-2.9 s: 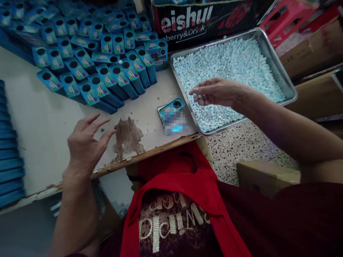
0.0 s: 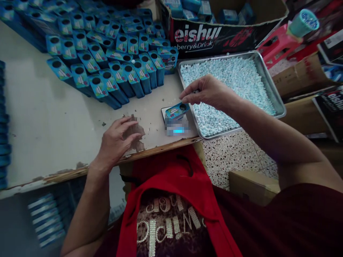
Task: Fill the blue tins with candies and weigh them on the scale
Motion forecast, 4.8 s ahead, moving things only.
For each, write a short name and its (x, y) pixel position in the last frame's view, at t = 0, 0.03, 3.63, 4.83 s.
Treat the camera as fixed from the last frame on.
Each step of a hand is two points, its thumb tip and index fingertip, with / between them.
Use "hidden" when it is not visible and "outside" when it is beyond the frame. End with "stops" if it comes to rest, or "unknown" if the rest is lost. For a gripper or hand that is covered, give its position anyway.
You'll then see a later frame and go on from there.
left hand: (138, 132)/(139, 124) (139, 132)/(139, 123) (80, 116)/(71, 99) (149, 125)/(147, 116)
right hand: (177, 103)/(181, 99) (176, 103)/(181, 99) (210, 109)/(209, 105) (169, 114)/(177, 110)

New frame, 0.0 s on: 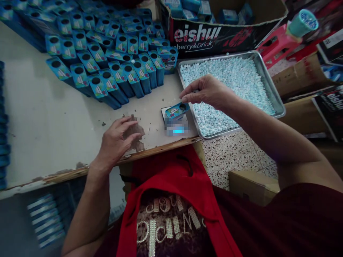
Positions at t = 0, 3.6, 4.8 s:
left hand: (138, 132)/(139, 123) (79, 116)/(71, 99) (149, 125)/(147, 116)
right hand: (176, 103)/(181, 99) (210, 109)/(208, 105) (169, 114)/(177, 110)

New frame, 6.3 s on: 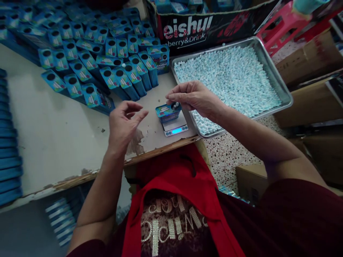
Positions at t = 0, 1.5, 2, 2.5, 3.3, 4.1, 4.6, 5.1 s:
blue candy tin: (168, 113) (156, 106) outside outside hidden hidden hidden hidden
blue candy tin: (97, 99) (97, 99) (97, 99) (97, 99) (162, 109) (170, 112) stops
handful of pale blue candies: hidden hidden hidden hidden hidden hidden (200, 91) (189, 91)
left hand: (150, 109)/(141, 108) (153, 110)/(153, 96) outside outside (33, 106)/(30, 95) (114, 134)/(113, 125) (127, 129)/(126, 118) (151, 128)/(150, 118)
right hand: (160, 99)/(170, 98) (188, 66)/(191, 68) unknown

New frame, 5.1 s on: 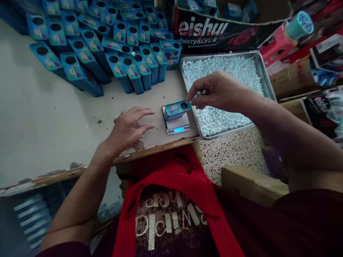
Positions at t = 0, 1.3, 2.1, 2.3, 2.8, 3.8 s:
blue candy tin: (177, 111) (195, 94) (181, 112) (180, 113) (180, 113) (186, 110)
handful of pale blue candies: (200, 93) (199, 106) (205, 100) (204, 99) hidden hidden
left hand: (155, 124)/(154, 114) (183, 93)/(193, 87) (184, 118)/(173, 101) (172, 118)/(162, 103) (159, 115)/(151, 105) (185, 117)/(188, 100)
right hand: (193, 103)/(186, 103) (203, 91)/(198, 92) (200, 89)/(201, 93) (200, 93)/(197, 90) (187, 98)/(196, 99) (199, 96)/(196, 90)

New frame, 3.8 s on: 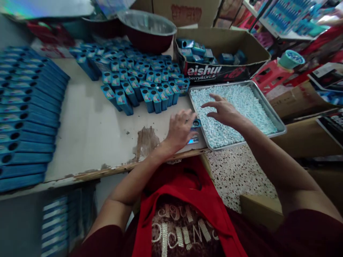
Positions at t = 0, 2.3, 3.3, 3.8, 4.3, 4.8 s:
blue candy tin: (124, 101) (185, 121) (188, 123) stops
handful of pale blue candies: hidden hidden (222, 116) (217, 116) (208, 117) (210, 110)
left hand: (194, 130)/(195, 116) (79, 119)/(82, 108) (164, 139)/(161, 137) (170, 134)/(166, 130) (177, 135)/(171, 122) (180, 132)/(175, 118)
right hand: (204, 114)/(202, 110) (191, 120)/(191, 121) (216, 111)/(219, 112) (208, 117)/(213, 116) (195, 109)/(198, 113) (189, 112)/(190, 117)

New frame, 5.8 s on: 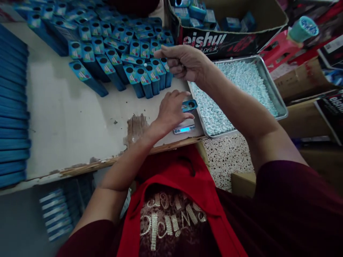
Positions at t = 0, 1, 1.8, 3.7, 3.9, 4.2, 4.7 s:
blue candy tin: (188, 106) outside (12, 174) outside hidden hidden hidden
blue candy tin: (87, 77) (87, 77) (129, 105) (182, 110) stops
left hand: (190, 117)/(188, 95) (8, 161)/outside (16, 172)/(16, 163) outside (24, 87)/(23, 77) (109, 120)/(110, 113) (169, 122)/(163, 106)
right hand: (161, 50)/(156, 55) (108, 69)/(102, 64) (140, 102)/(144, 99) unknown

